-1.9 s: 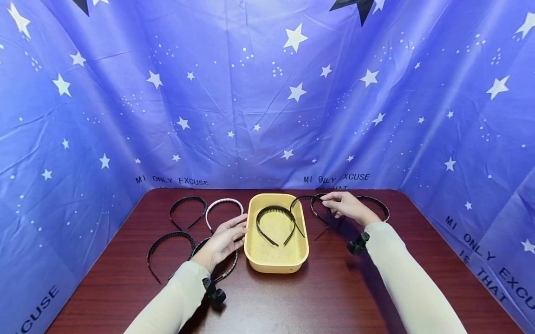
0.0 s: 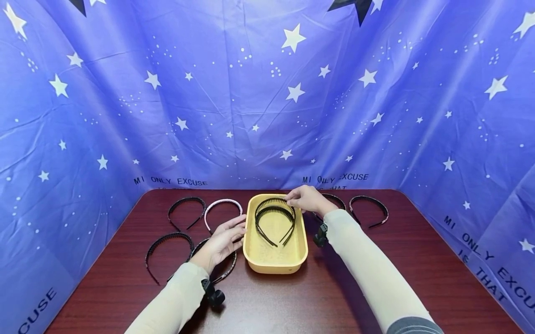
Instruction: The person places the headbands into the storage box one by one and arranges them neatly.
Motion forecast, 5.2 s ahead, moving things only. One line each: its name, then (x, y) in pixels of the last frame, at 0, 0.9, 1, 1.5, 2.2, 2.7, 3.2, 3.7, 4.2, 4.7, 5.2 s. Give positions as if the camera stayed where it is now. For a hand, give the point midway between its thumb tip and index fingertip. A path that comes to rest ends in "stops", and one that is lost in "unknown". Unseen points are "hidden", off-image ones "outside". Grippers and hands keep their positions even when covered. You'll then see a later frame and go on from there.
right hand: (290, 203) (288, 205) (288, 206) (288, 206) (290, 205) (288, 204) (296, 201) (306, 199) (320, 195) (333, 198) (343, 201)

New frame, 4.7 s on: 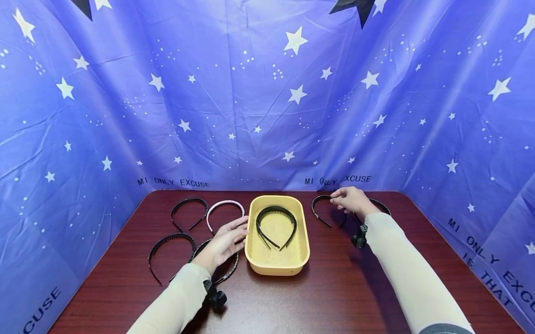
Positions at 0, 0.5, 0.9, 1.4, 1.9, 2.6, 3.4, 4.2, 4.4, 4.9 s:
right hand: (336, 200) (346, 202) (349, 205) (348, 207) (349, 209) (350, 205) (350, 204) (349, 201) (349, 200) (346, 197)

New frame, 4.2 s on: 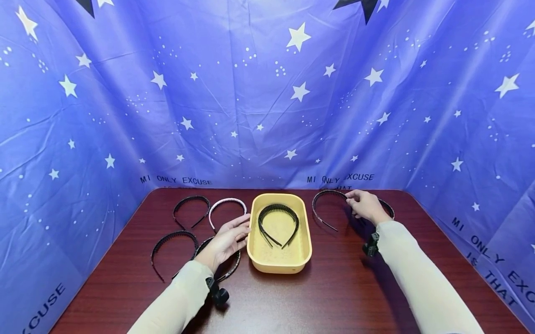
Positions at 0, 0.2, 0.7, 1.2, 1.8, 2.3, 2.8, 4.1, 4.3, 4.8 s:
dark decorated headband: (329, 191) (329, 190) (325, 187) (318, 186) (307, 188) (294, 188) (285, 193) (279, 201) stops
right hand: (352, 199) (351, 198) (349, 196) (340, 194) (329, 196) (317, 198) (308, 202) (298, 209) stops

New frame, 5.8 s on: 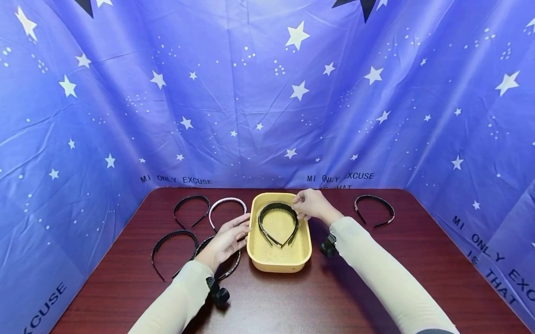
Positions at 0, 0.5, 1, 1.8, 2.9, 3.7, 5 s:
right hand: (296, 206) (304, 203) (323, 202) (351, 203) (388, 206) (395, 209) (400, 214)

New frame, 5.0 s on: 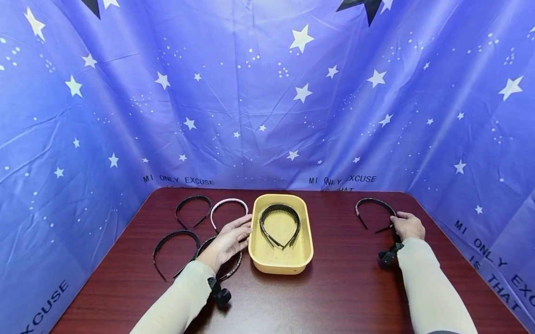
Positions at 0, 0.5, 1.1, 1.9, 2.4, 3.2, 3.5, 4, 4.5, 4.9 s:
dark headband with pink beads: (374, 199) (373, 202) (371, 204) (367, 198) (360, 194) (339, 191) (332, 192) (317, 192) (303, 191) (293, 192)
right hand: (402, 217) (401, 218) (399, 220) (393, 211) (385, 206) (362, 203) (355, 203) (339, 202) (325, 202) (315, 203)

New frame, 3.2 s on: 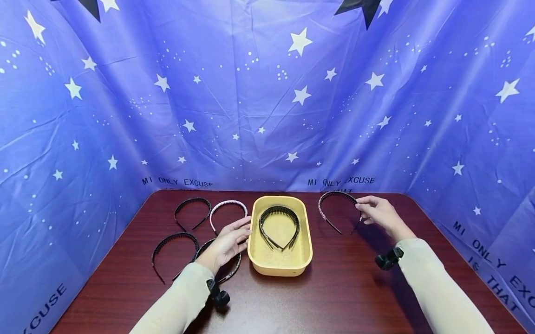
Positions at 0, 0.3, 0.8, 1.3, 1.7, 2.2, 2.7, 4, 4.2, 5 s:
dark headband with pink beads: (338, 192) (331, 193) (316, 194) (302, 193) (292, 193) (282, 196) (279, 198) (278, 202) stops
right hand: (361, 205) (354, 204) (338, 204) (324, 204) (314, 204) (304, 207) (300, 209) stops

